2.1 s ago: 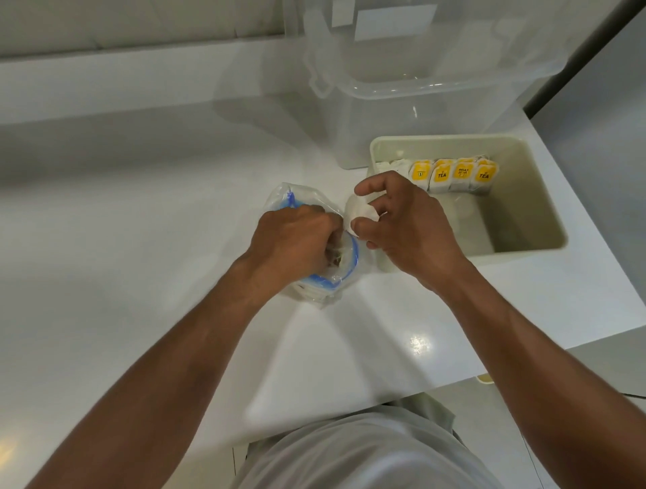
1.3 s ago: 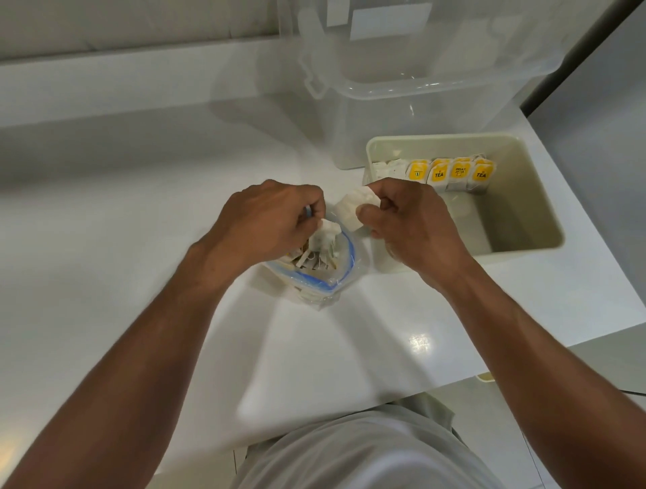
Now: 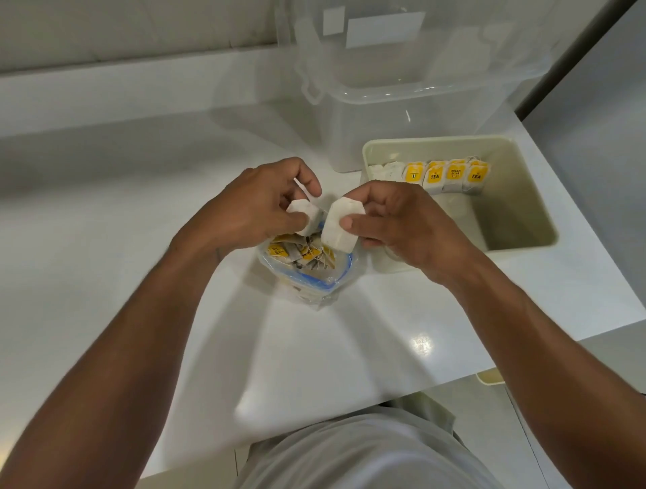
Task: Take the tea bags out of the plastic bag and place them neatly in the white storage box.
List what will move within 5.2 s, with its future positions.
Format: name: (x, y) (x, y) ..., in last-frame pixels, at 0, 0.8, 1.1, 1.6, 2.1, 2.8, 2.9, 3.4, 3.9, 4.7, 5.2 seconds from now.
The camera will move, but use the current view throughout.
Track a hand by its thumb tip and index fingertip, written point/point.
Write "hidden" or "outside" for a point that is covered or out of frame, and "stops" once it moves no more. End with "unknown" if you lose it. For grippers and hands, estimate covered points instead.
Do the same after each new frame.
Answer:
plain white tea bag: (341, 225) (383, 197) (428, 171) (407, 187) (392, 201) (394, 184) (394, 184) (392, 183) (393, 183) stops
plain white tea bag: (305, 216) (367, 177) (400, 168) (391, 188) (383, 194) (389, 175) (386, 175) (382, 172) (384, 171) (379, 177) (379, 177)
left hand: (310, 223)/(318, 197) (378, 182)/(380, 171) (398, 155)/(404, 147) (388, 167)/(386, 167) (375, 167)/(377, 172) (398, 204)/(392, 203) (395, 202)/(388, 192) (391, 203)/(382, 192) (390, 200)/(381, 190) (412, 199)/(418, 192) (305, 236)/(314, 232)
right hand: (340, 222)/(338, 209) (390, 185)/(392, 182) (440, 160)/(439, 155) (417, 178)/(419, 174) (407, 186)/(400, 180) (425, 207)/(414, 202) (423, 210)/(406, 206) (416, 211)/(400, 201) (411, 213)/(399, 205) (411, 195)/(406, 186) (337, 233)/(324, 227)

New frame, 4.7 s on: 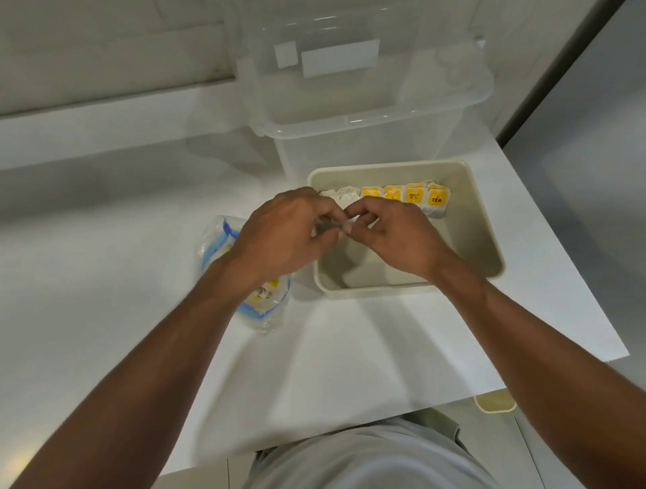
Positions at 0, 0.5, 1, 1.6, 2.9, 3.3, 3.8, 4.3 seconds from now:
clear plastic bag with blue zip: (252, 277) (252, 277) (243, 284) (254, 279) (238, 272) stops
tea bag with yellow tag: hidden hidden hidden (255, 250) (255, 250) (223, 292) (327, 223) (410, 209)
tea bag with yellow tag: hidden hidden hidden hidden (220, 242) (228, 243) (297, 218) (377, 204)
left hand: (340, 230)/(348, 223) (235, 266)/(243, 263) (230, 277)/(241, 262) (258, 275)/(250, 268) (228, 234)/(241, 225) (231, 233)/(239, 224) (299, 210)/(301, 201) (364, 199)/(376, 198)
right hand: (345, 224)/(344, 215) (259, 266)/(247, 259) (255, 257)/(263, 255) (254, 248)/(260, 228) (261, 238)/(257, 235) (236, 275)/(234, 268) (336, 216)/(335, 211) (410, 207)/(406, 204)

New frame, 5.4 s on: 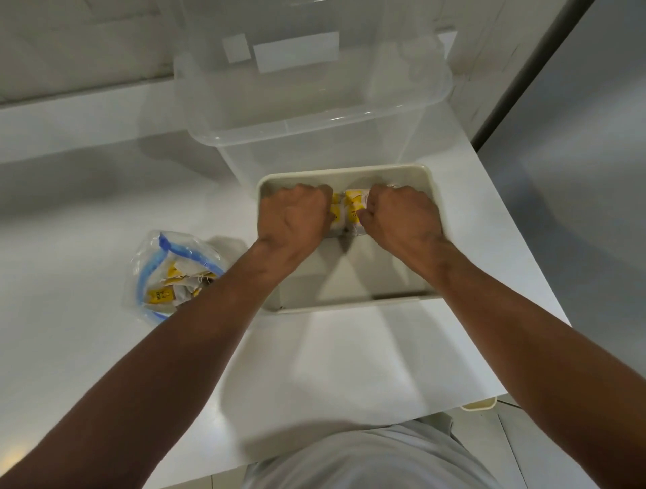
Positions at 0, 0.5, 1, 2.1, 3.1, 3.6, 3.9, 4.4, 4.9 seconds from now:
clear plastic bag with blue zip: (180, 279) (180, 279) (180, 279) (180, 279) (190, 317) (196, 310) (205, 304) (186, 315) (197, 308)
tea bag with yellow tag: hidden hidden hidden hidden hidden (201, 329) (209, 319) (189, 298) (204, 286)
left hand: (328, 206)/(318, 201) (340, 231)/(324, 226) (338, 235)/(323, 226) (291, 237)/(286, 230) (195, 346)/(199, 313) (199, 347)/(208, 309) (204, 319)/(202, 308) (180, 287)/(180, 279) (190, 294)/(203, 286)
right hand: (363, 207)/(375, 202) (363, 225)/(368, 214) (358, 226)/(367, 213) (298, 247)/(303, 244) (198, 349)/(202, 314) (206, 341)/(212, 297) (213, 321)/(216, 297) (187, 314)/(208, 302) (204, 285)/(207, 291)

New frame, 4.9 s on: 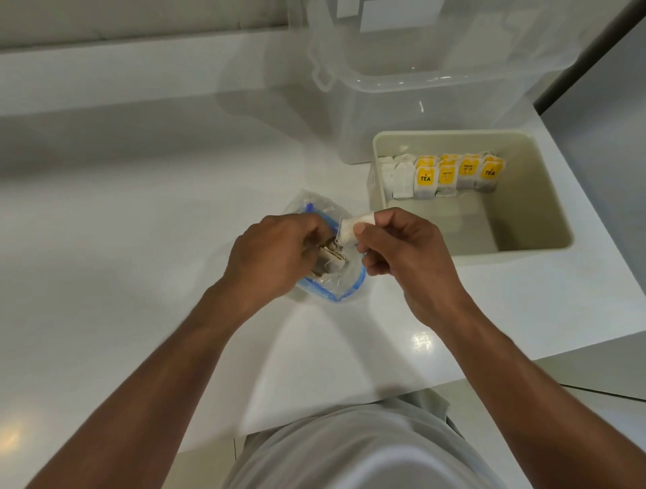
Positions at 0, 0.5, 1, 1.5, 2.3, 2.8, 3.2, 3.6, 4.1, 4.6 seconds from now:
tea bag with yellow tag: (355, 228) (368, 240) (353, 231) (334, 248) (384, 213) (467, 200) (485, 194) (479, 187) (475, 179) (478, 176)
tea bag with yellow tag: (331, 256) (332, 255) (317, 221) (323, 217) (369, 199) (454, 184) (472, 191) (469, 184) (465, 176) (462, 174)
left hand: (318, 241)/(328, 235) (320, 239)/(330, 238) (320, 225)/(328, 199) (326, 217)/(338, 205) (373, 190)/(379, 182) (463, 173)/(463, 168) (476, 182)/(486, 177) (471, 170)/(480, 170) (472, 154)/(475, 147) (459, 154)/(454, 152)
right hand: (357, 226)/(357, 233) (359, 245)/(368, 219) (354, 222)/(352, 223) (342, 239)/(338, 238) (393, 201)/(393, 197) (490, 192)/(491, 187) (524, 172)/(511, 171) (514, 168)/(513, 172) (519, 159)/(512, 159) (525, 152)/(513, 151)

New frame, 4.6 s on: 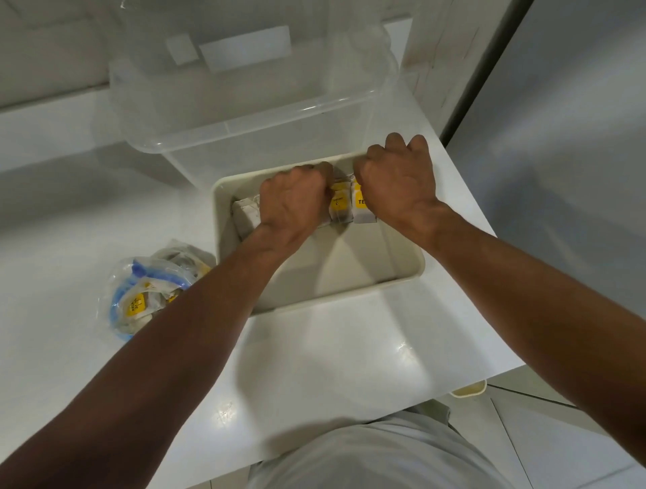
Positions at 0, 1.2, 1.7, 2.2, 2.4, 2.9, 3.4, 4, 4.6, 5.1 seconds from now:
clear plastic bag with blue zip: (151, 289) (151, 289) (151, 289) (151, 289) (151, 289) (168, 313) (163, 313) (164, 306) (148, 316) (167, 310)
tea bag with yellow tag: hidden hidden hidden hidden hidden hidden (171, 315) (191, 318) (167, 317) (165, 330)
left hand: (322, 187)/(321, 184) (325, 232)/(322, 221) (279, 250)/(282, 235) (166, 295)/(179, 282) (145, 311)/(157, 298) (170, 370)/(163, 328) (155, 339)/(162, 315) (175, 323)/(174, 319) (152, 329)/(151, 315) (174, 323)/(180, 313)
right hand: (381, 179)/(374, 178) (335, 226)/(336, 214) (286, 236)/(287, 221) (166, 298)/(175, 282) (153, 311)/(150, 296) (192, 353)/(197, 320) (176, 328)/(184, 315) (183, 323)/(193, 305) (167, 318)/(173, 299) (166, 320)/(161, 297)

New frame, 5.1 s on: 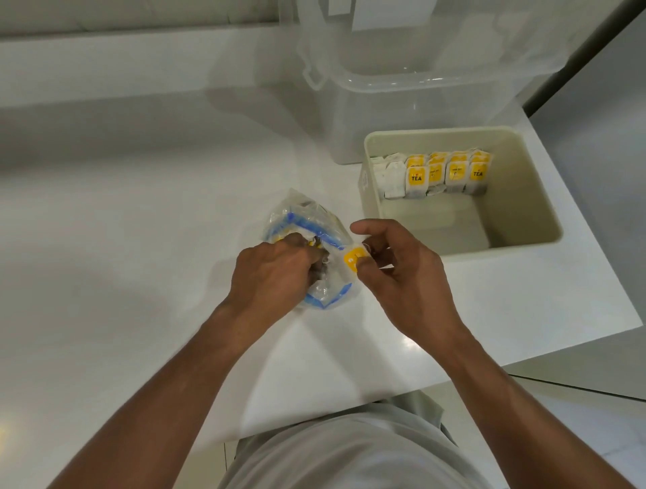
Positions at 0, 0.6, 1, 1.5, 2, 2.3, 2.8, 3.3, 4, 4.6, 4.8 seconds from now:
tea bag with yellow tag: (355, 260) (360, 260) (364, 252) (348, 273) (349, 250) (342, 255) (367, 227) (426, 189) (411, 211) (398, 187) (398, 187)
tea bag with yellow tag: hidden (328, 247) (336, 248) (323, 245) (325, 240) (321, 252) (337, 223) (400, 183) (391, 206) (396, 192) (389, 194)
left hand: (322, 262)/(320, 255) (311, 247)/(333, 230) (340, 245)/(340, 234) (327, 232)/(321, 234) (329, 232)/(330, 228) (325, 247)/(322, 242) (340, 216)/(336, 210) (399, 179)/(401, 167) (387, 182)/(388, 183) (382, 157)/(393, 163) (379, 155)/(379, 159)
right hand: (357, 251)/(354, 228) (364, 250)/(367, 228) (365, 245)/(366, 229) (354, 256)/(353, 255) (352, 241)/(350, 225) (340, 241)/(347, 241) (374, 223)/(370, 212) (437, 184)/(432, 178) (414, 203)/(413, 198) (410, 174)/(404, 167) (411, 170)/(407, 163)

